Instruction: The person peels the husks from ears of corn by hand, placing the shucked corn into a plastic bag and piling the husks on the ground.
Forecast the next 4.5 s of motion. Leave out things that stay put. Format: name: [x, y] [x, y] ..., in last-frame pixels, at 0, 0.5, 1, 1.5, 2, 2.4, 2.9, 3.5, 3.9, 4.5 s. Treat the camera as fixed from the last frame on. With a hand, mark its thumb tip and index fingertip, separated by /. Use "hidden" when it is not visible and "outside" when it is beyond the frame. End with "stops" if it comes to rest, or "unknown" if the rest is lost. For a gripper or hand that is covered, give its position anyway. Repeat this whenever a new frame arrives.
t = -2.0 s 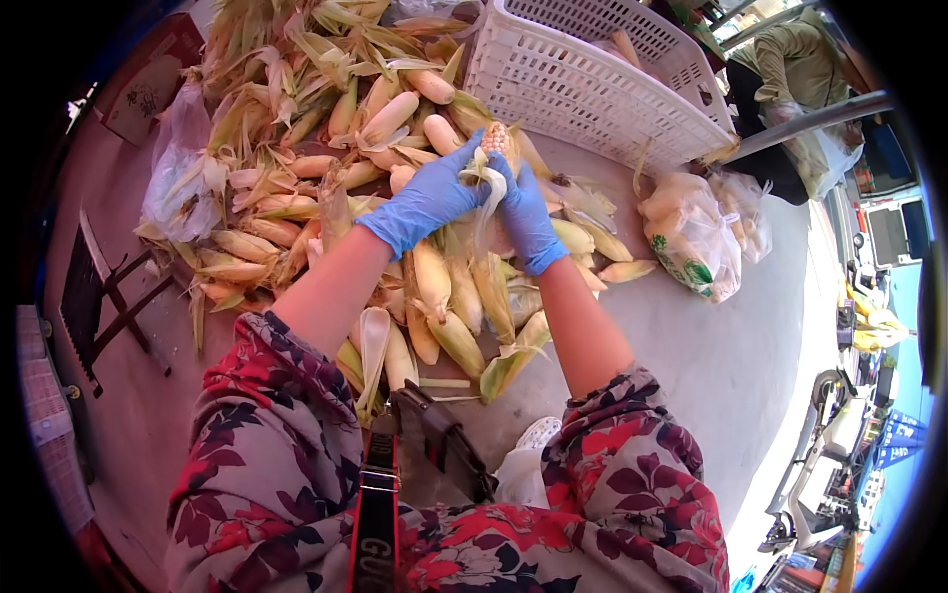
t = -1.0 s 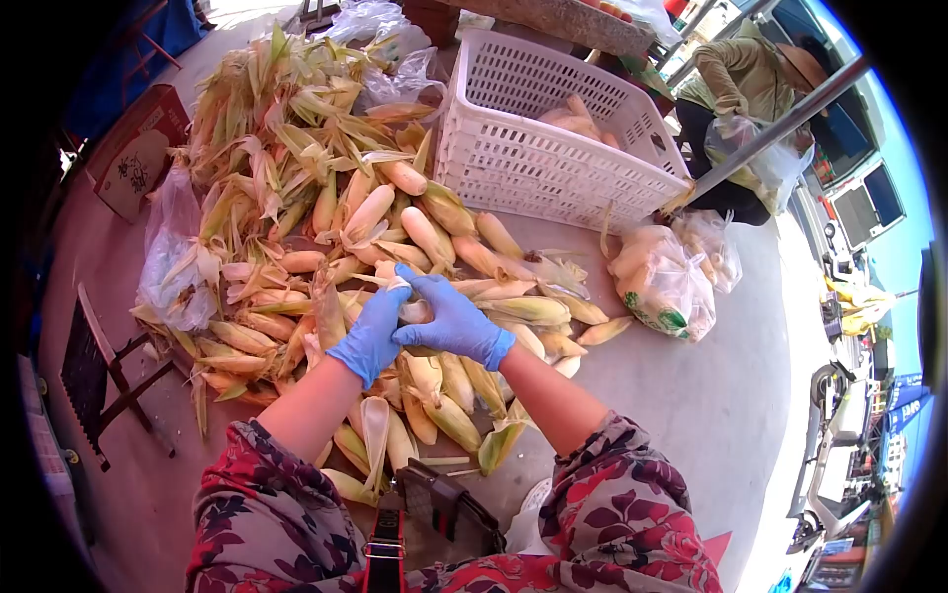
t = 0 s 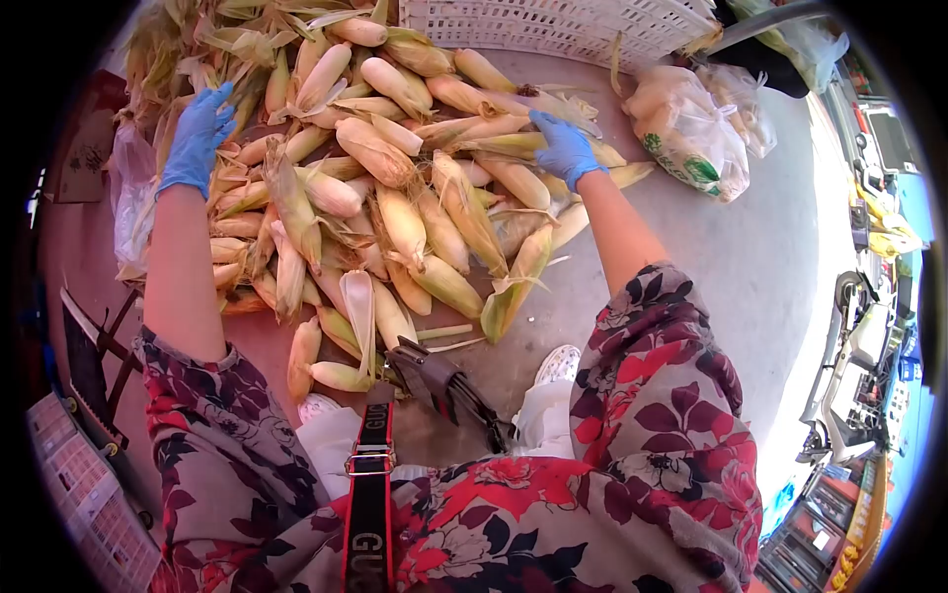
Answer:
yellow-green ear of corn: [511, 144] [443, 113] [279, 163] [236, 181] [236, 181] hidden hidden hidden hidden hidden
tan ear of corn: [470, 215] [470, 215] [470, 215] [424, 287] [358, 178] [261, 219] [262, 205] [246, 174] [251, 176] hidden
green-brown ear of corn: [341, 332] [341, 332] [341, 332] [341, 332] [341, 332] [341, 332] [348, 327] [435, 162] [441, 140] [441, 140]
loose-husked ear of corn: [526, 267] [526, 267] [526, 267] [526, 267] [526, 267] [526, 267] [526, 267] [526, 267] [515, 275] [539, 214]
left hand: [224, 83]/[220, 87] [439, 127]/[441, 115] [287, 115]/[293, 110] [196, 204]/[189, 193] [358, 226]/[352, 164] [278, 221]/[261, 201] [267, 222]/[254, 206] [276, 202]/[247, 182] [389, 175]/[395, 124] [390, 185]/[418, 137]
right hand: [532, 148]/[536, 118] [450, 99]/[446, 106] [463, 199]/[471, 182] [433, 296]/[441, 275] [406, 156]/[380, 165] [374, 322]/[372, 312] [343, 356]/[327, 335] [478, 242]/[486, 212] [532, 255]/[522, 247] [586, 120]/[596, 117]

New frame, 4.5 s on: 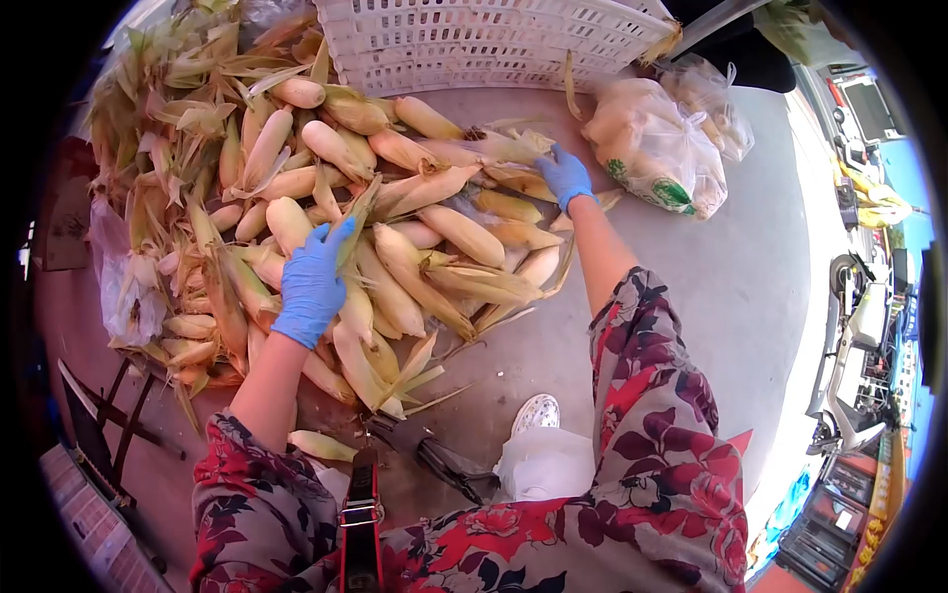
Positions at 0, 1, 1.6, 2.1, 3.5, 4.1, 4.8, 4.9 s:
clear plastic bag with green print: [518, 147] [504, 266] [245, 233] [214, 289] [182, 253] [266, 229] [150, 391] [182, 428]
left hand: [331, 272]/[349, 219] [500, 219]/[467, 173] [121, 274]/[125, 265] [149, 323]/[153, 316] unknown

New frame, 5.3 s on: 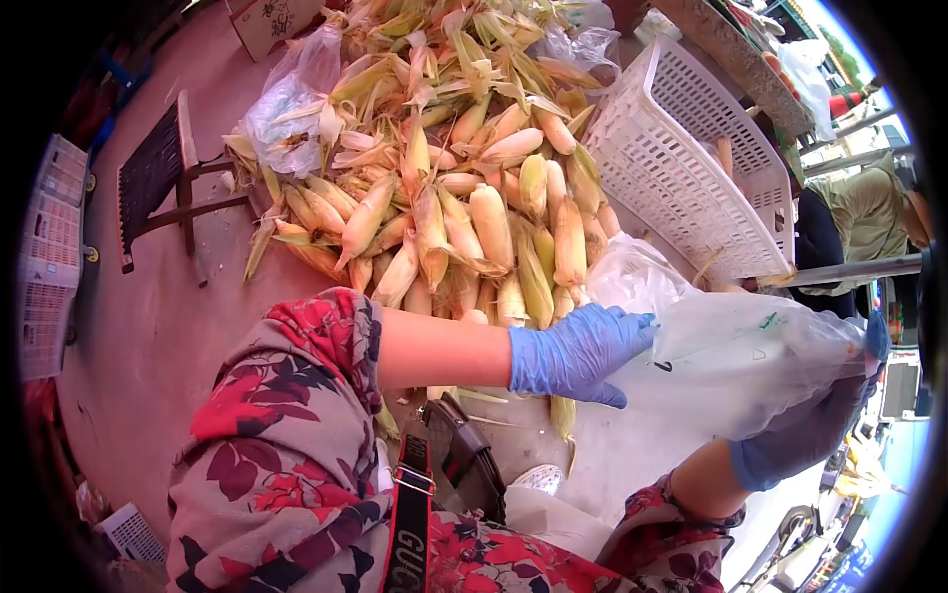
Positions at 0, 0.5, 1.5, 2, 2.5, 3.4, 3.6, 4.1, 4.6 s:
clear plastic bag with green print: [726, 348] [576, 176] [476, 137] [237, 246] [247, 249] stops
plump cream ear of corn: [490, 222] [490, 222] [490, 222] [490, 222] [494, 214] [470, 302] [470, 302] [462, 306] [496, 279]
slim brownish ear of corn: hidden hidden hidden hidden hidden [613, 275] [618, 300] [618, 322] [618, 322]
left hand: [631, 382]/[640, 339] [589, 238]/[599, 248] [381, 80]/[387, 83] [228, 284]/[212, 267] [379, 221]/[376, 196] [393, 284]/[404, 247] [455, 302]/[472, 260] [443, 249]/[444, 247] [432, 270]/[444, 248]
right hand: [853, 369]/[860, 328] [607, 294]/[605, 296] [579, 247]/[565, 244] [558, 282]/[561, 279] [472, 242]/[508, 229] [611, 301]/[620, 271] [612, 315]/[622, 297] [484, 306]/[488, 261] [511, 315]/[503, 281]

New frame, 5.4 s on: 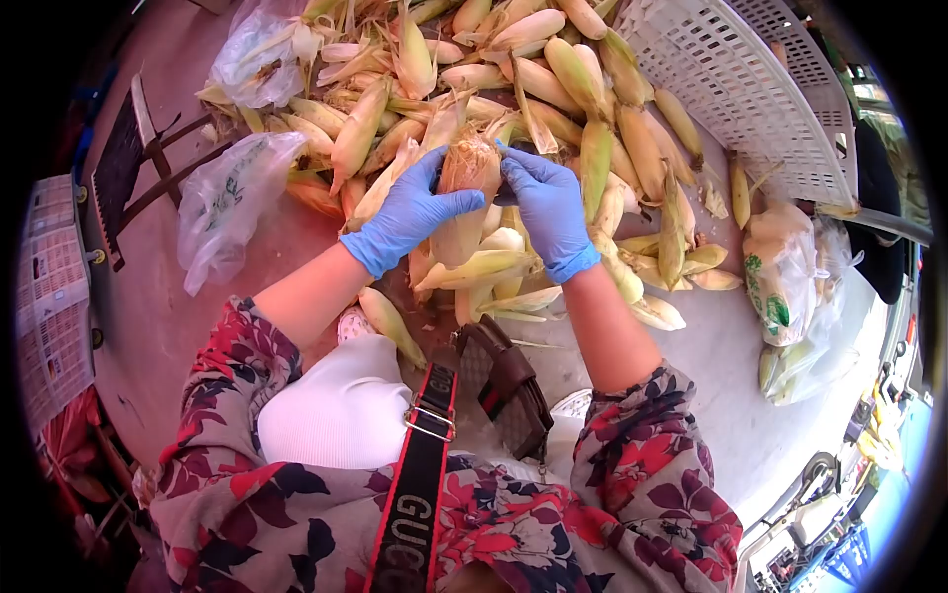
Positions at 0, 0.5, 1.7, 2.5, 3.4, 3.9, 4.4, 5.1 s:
plump cream ear of corn: [464, 196] [549, 197] [536, 153] [536, 153] hidden hidden hidden hidden
pointed yellow ear of corn: [358, 130] [358, 130] [328, 124] [368, 133] hidden hidden hidden hidden
pale cream ear of corn: hidden hidden [580, 76] [580, 76] [551, 70] [419, 94] [386, 151] [386, 151]
pale pink ear of corn: [527, 30] [527, 30] [527, 30] [527, 30] [480, 31] [425, 39] [438, 38] [437, 81]
green ear of corn: hidden hidden hidden hidden [570, 33] [570, 33] [566, 35] [589, 126]
left hand: [482, 196]/[469, 153] [403, 169]/[394, 146] [309, 117]/[340, 108] [381, 114]/[378, 78] [466, 49]/[471, 12] [416, 59]/[409, 23] [428, 60]/[422, 21] [469, 7]/outside
right hand: [498, 164]/[492, 150] [574, 150]/[564, 157] [444, 245]/[433, 200] [581, 91]/[622, 66] [567, 107]/[571, 100] [422, 94]/[437, 64] [561, 61]/[562, 54] [577, 175]/[616, 147]

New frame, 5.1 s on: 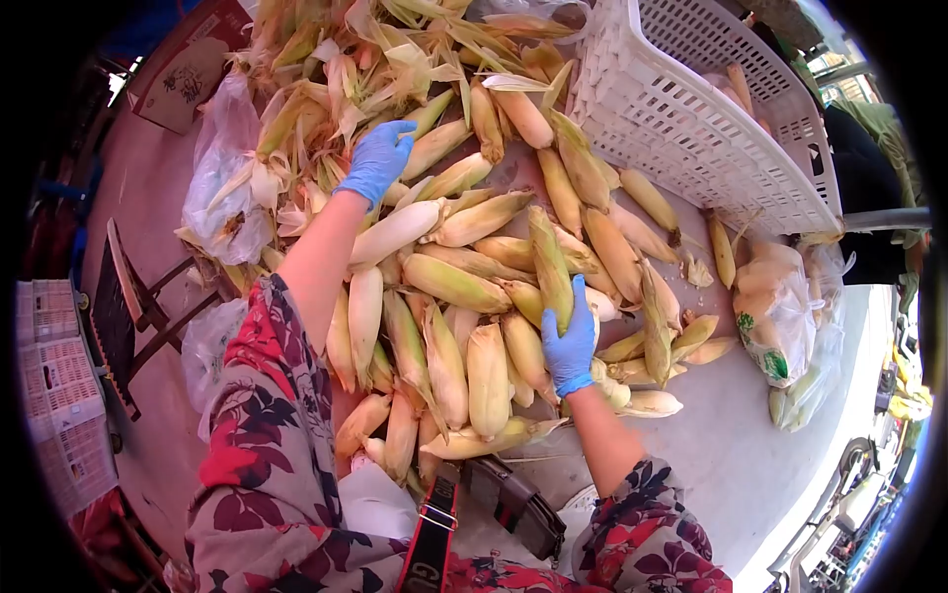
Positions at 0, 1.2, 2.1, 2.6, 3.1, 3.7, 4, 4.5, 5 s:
green ear of corn: [551, 270] [560, 328] stops
pointed light green ear of corn: [424, 117] [477, 252] [512, 297] stops
large green ear of corn: hidden [579, 327] [663, 387] [660, 390] [668, 391] [663, 398] [714, 375] [748, 381] [681, 346]
left hand: [410, 141]/[407, 121] [460, 278]/[481, 288] [673, 351]/[680, 331] [674, 342]/[690, 344] [679, 341]/[688, 340] [674, 352]/[683, 352] [708, 426]/[707, 438] [702, 455]/[702, 458] [693, 370]/[673, 334]
right hand: [547, 317]/[583, 279] [588, 340]/[579, 334] [645, 444]/[652, 402] [623, 430]/[646, 406] [632, 429]/[649, 393] [707, 328]/[680, 328] [736, 305]/[711, 305] [778, 313]/[750, 307] [720, 359]/[697, 338]

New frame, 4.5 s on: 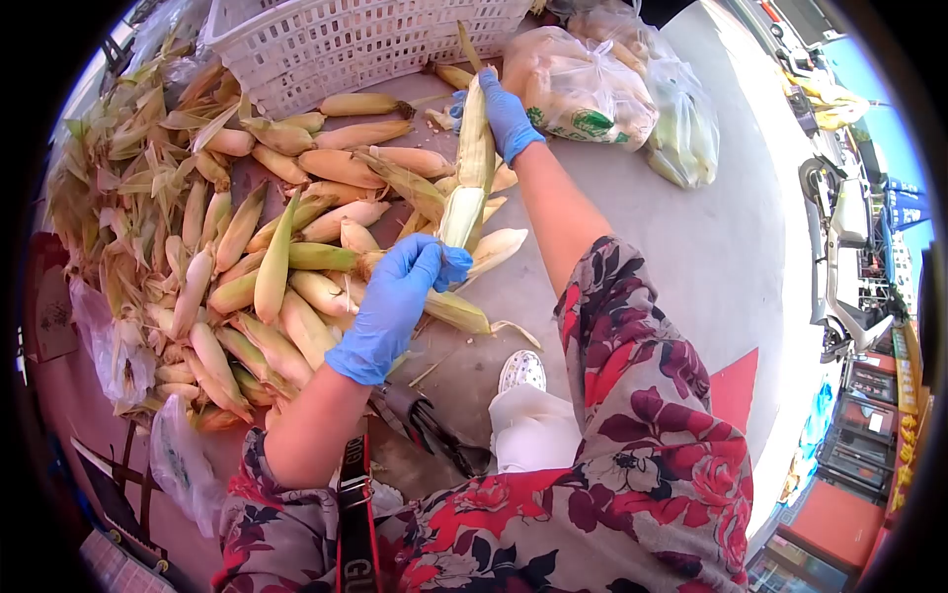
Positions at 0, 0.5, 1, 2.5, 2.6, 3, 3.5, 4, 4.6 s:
large green ear of corn: [474, 145] [329, 184] [344, 191] [282, 188] [281, 179] [296, 179] [348, 235] [519, 243] [673, 161]
bunch of green corn husks: hidden hidden hidden [323, 262] [359, 292] [352, 302] [425, 312] [583, 278] [583, 278]
left hand: [437, 247]/[452, 251] [347, 190]/[334, 182] [344, 205]/[355, 190] [244, 168]/[291, 156] [246, 160]/[298, 149] [339, 189]/[335, 164] [365, 261]/[381, 245] [493, 308]/[503, 258] [472, 273]/[470, 255]
right hand: [484, 71]/[457, 94] [357, 158]/[347, 164] [374, 158]/[366, 164] [359, 230]/[367, 237] [357, 213]/[363, 200] [333, 252]/[328, 245] [447, 323]/[440, 303] [516, 241]/[502, 251] [659, 162]/[654, 171]

